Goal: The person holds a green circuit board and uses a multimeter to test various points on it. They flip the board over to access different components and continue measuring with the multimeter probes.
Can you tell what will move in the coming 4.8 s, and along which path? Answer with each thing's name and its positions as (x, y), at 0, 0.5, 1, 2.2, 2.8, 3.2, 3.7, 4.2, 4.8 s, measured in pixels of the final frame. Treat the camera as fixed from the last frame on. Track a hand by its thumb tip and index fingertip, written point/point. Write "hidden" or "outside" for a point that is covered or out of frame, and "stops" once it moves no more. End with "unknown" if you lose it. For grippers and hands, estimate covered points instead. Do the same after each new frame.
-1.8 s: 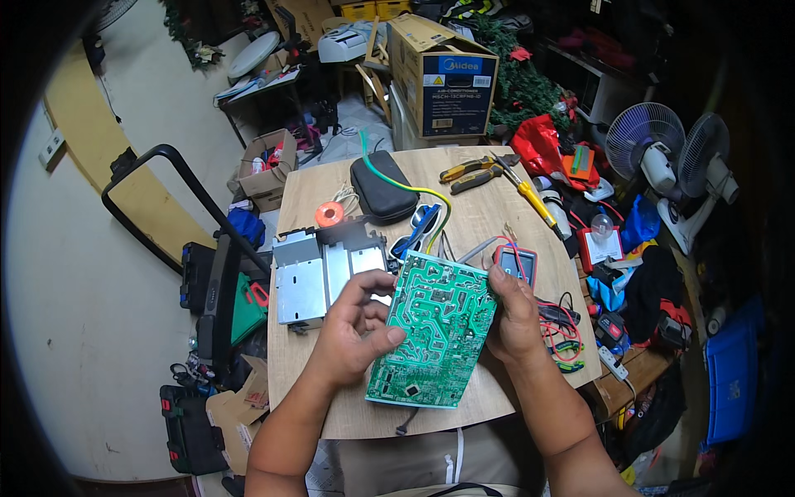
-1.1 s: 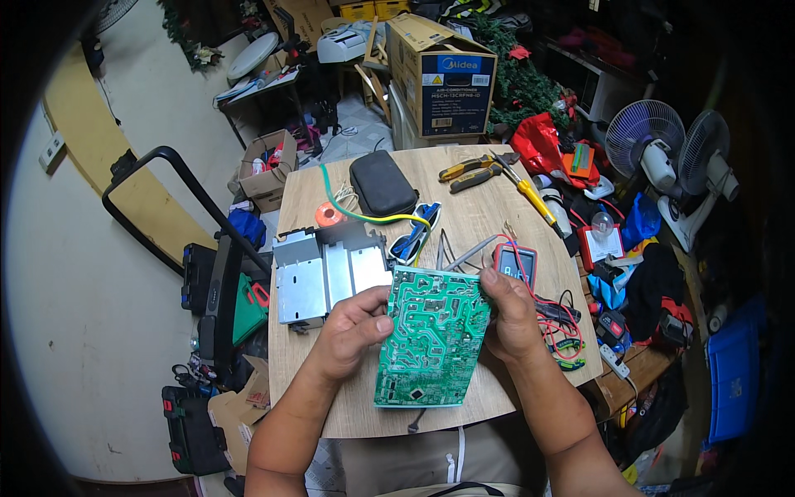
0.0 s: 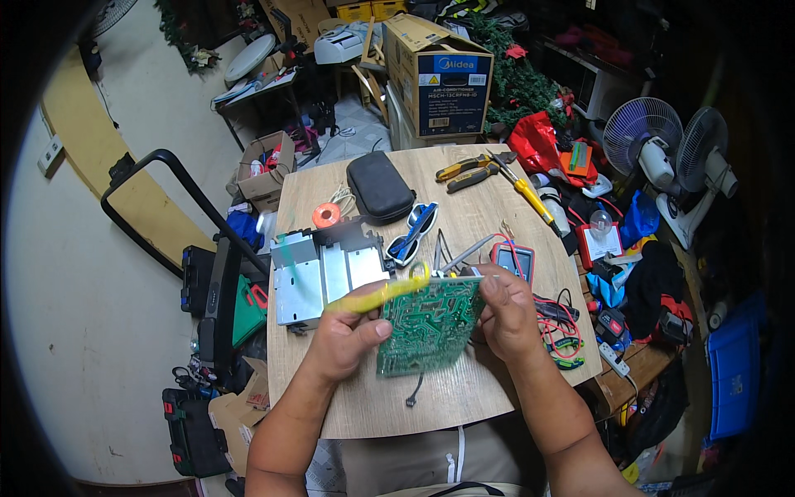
green and white circuit board: (427, 326) (420, 302) (410, 278) (430, 330) (423, 296) (434, 306) (429, 324) (429, 335) (435, 333)
left hand: (390, 328)/(401, 288) (398, 342)/(397, 322) (388, 322)/(376, 298) (394, 320)/(406, 302) (384, 320)/(392, 295) (396, 327)/(390, 291) (395, 307)/(403, 297) (395, 310)/(413, 308) (386, 316)/(410, 307)
right hand: (487, 278)/(459, 277) (474, 336)/(469, 278) (489, 308)/(474, 255) (491, 280)/(482, 292) (485, 321)/(475, 268) (479, 310)/(472, 269) (467, 286)/(466, 297) (459, 290)/(468, 305) (472, 278)/(473, 300)

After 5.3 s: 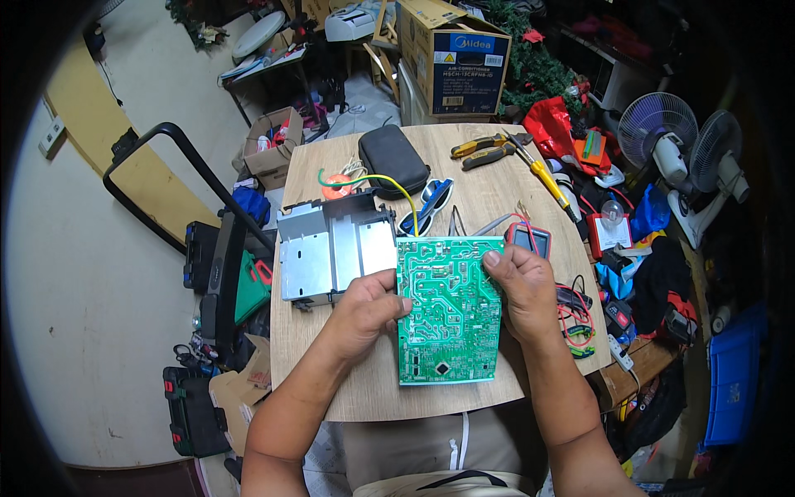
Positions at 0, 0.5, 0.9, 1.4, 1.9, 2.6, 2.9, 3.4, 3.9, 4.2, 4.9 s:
green and white circuit board: (450, 311) (447, 308) (447, 306) (465, 307) (423, 273) (425, 268) stops
left hand: (409, 302)/(428, 282) (412, 304)/(426, 281) (415, 302)/(425, 278) (427, 319)/(418, 283) (405, 325)/(382, 318) (399, 312)/(376, 315) (391, 311)/(378, 317) (393, 312)/(387, 320) (403, 308)/(387, 307) (409, 310)/(387, 306) (423, 322)/(380, 300)
right hand: (490, 251)/(492, 275) (485, 253)/(486, 272) (485, 255)/(484, 269) (501, 310)/(509, 274) (514, 337)/(495, 293) (502, 351)/(506, 295) (499, 349)/(501, 292) (502, 347)/(501, 283) (502, 343)/(498, 281) (502, 345)/(498, 281) (503, 343)/(504, 270)

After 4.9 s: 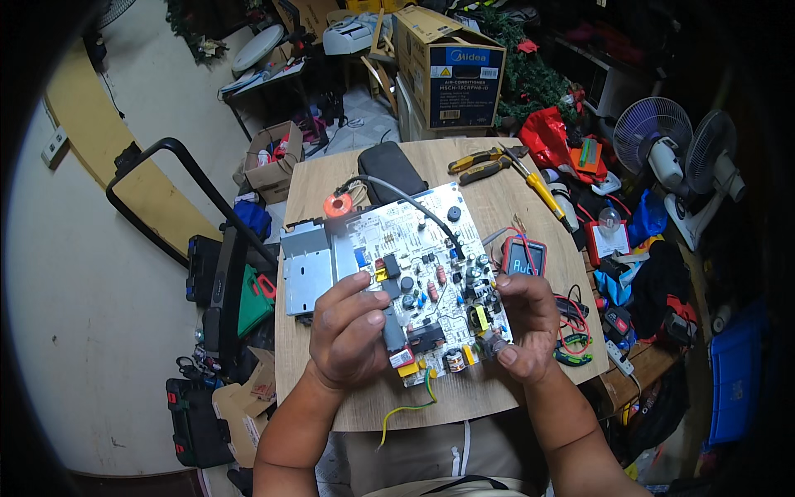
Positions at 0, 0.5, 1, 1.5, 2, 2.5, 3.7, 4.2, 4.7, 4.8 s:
left hand: (423, 334)/(381, 315) (425, 334)/(354, 315) (417, 323)/(370, 292) (420, 327)/(378, 292) (426, 339)/(345, 292) (428, 344)/(352, 291) (428, 335)/(393, 297) (426, 326)/(390, 287) stops
right hand: (499, 353)/(499, 283) (494, 353)/(501, 271) (491, 357)/(490, 282) (493, 352)/(489, 280) (493, 350)/(490, 282) (495, 353)/(491, 284) (495, 359)/(491, 288) (491, 365)/(501, 280) (483, 361)/(500, 303) (482, 358)/(497, 308)

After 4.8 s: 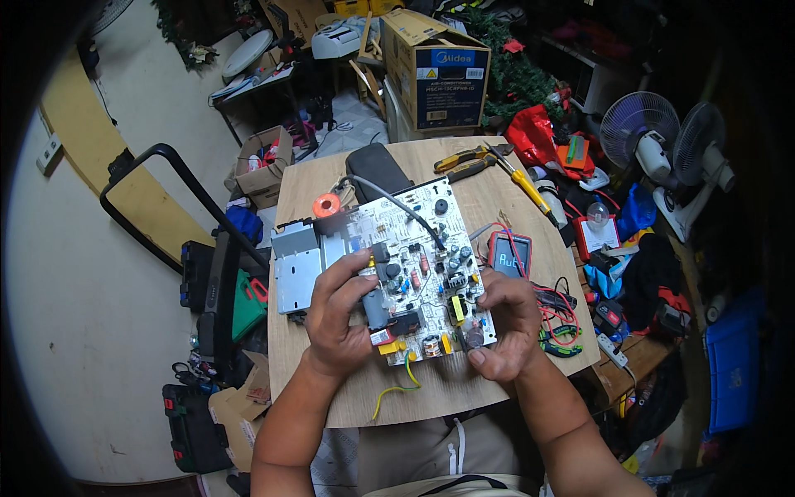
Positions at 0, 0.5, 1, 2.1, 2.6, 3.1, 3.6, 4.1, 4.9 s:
green and white circuit board: (411, 271) (410, 271) (403, 268) (396, 353) (411, 357) stops
gray multimeter probe with red lead: (478, 231) (478, 231) (478, 231) (478, 231) (446, 248) (506, 209) (547, 248) (548, 239) (614, 258)
gray multimeter probe with black lead: hidden hidden hidden (435, 246) (435, 246) (433, 259) (441, 242) (360, 335) (372, 365)
left hand: (411, 314)/(373, 279) (404, 305)/(372, 279) (402, 305)/(371, 282) (396, 381)/(389, 375) (415, 409)/(408, 378) (428, 250)/(416, 242) (428, 257)/(419, 247) (389, 333)/(381, 316) (393, 363)/(388, 354)
right hand: (470, 350)/(482, 299) (468, 342)/(475, 300) (468, 340)/(471, 296) (461, 302)/(452, 278) (475, 240)/(469, 235) (517, 224)/(502, 214) (566, 246)/(541, 232) (543, 246)/(543, 231) (634, 263)/(633, 255)

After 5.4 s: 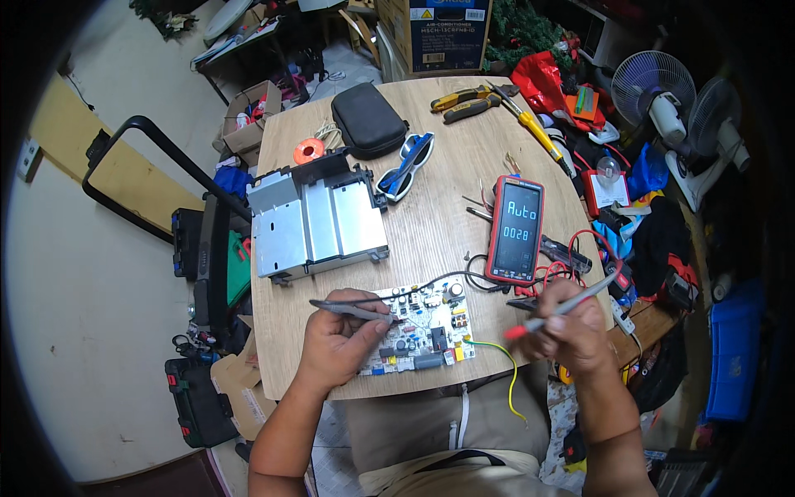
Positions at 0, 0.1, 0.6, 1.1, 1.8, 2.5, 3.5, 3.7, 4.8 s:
gray multimeter probe with red lead: (559, 309) (527, 303) (475, 322) (465, 328) (482, 315) (469, 328) stops
gray multimeter probe with black lead: (352, 311) (350, 307) (357, 331) (358, 338) (356, 334) (377, 347) stops
left hand: (383, 326)/(373, 306) (382, 326)/(372, 302) (391, 325)/(372, 316) (391, 328)/(379, 310) (393, 322)/(382, 312) (400, 323)/(393, 315) stops
right hand: (559, 314)/(539, 316) (510, 316)/(495, 308) (453, 329)/(443, 316) (448, 339)/(436, 322) (456, 328)/(447, 313) stops

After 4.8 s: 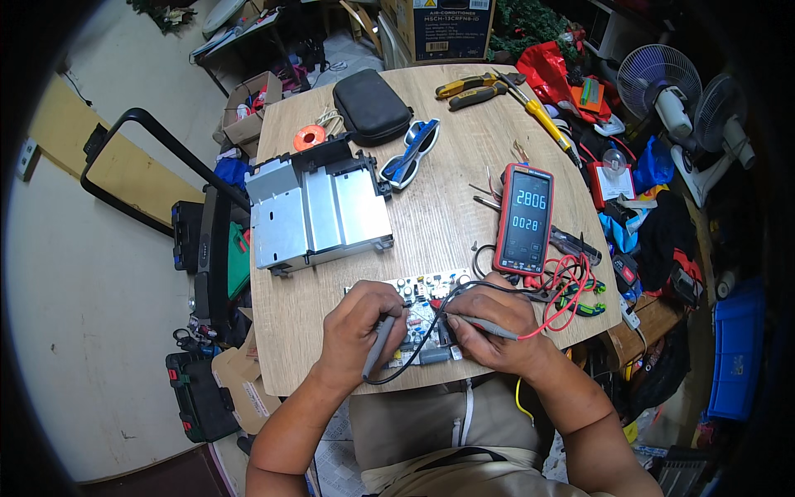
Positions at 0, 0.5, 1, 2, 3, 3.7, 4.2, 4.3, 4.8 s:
gray multimeter probe with red lead: (477, 322) (482, 316) (462, 289) (393, 289) (394, 293) (391, 291) (393, 289) (399, 289) (489, 333)
gray multimeter probe with black lead: (379, 343) (384, 309) (469, 318) (484, 314) (480, 322) (479, 319) (478, 317) (481, 313) (466, 305)
left hand: (406, 314)/(394, 311) (407, 318)/(395, 299) (447, 325)/(443, 307) (402, 302)/(397, 291) (403, 305)/(400, 295) (404, 305)/(399, 293) (404, 302)/(397, 291) (408, 306)/(400, 293) (446, 339)/(461, 320)
right hand: (458, 323)/(450, 310) (462, 321)/(457, 307) (450, 340)/(435, 292) (462, 322)/(463, 305) (458, 326)/(456, 305) (457, 324)/(459, 304) (456, 322)/(458, 303) (459, 320)/(460, 301) (458, 334)/(449, 299)

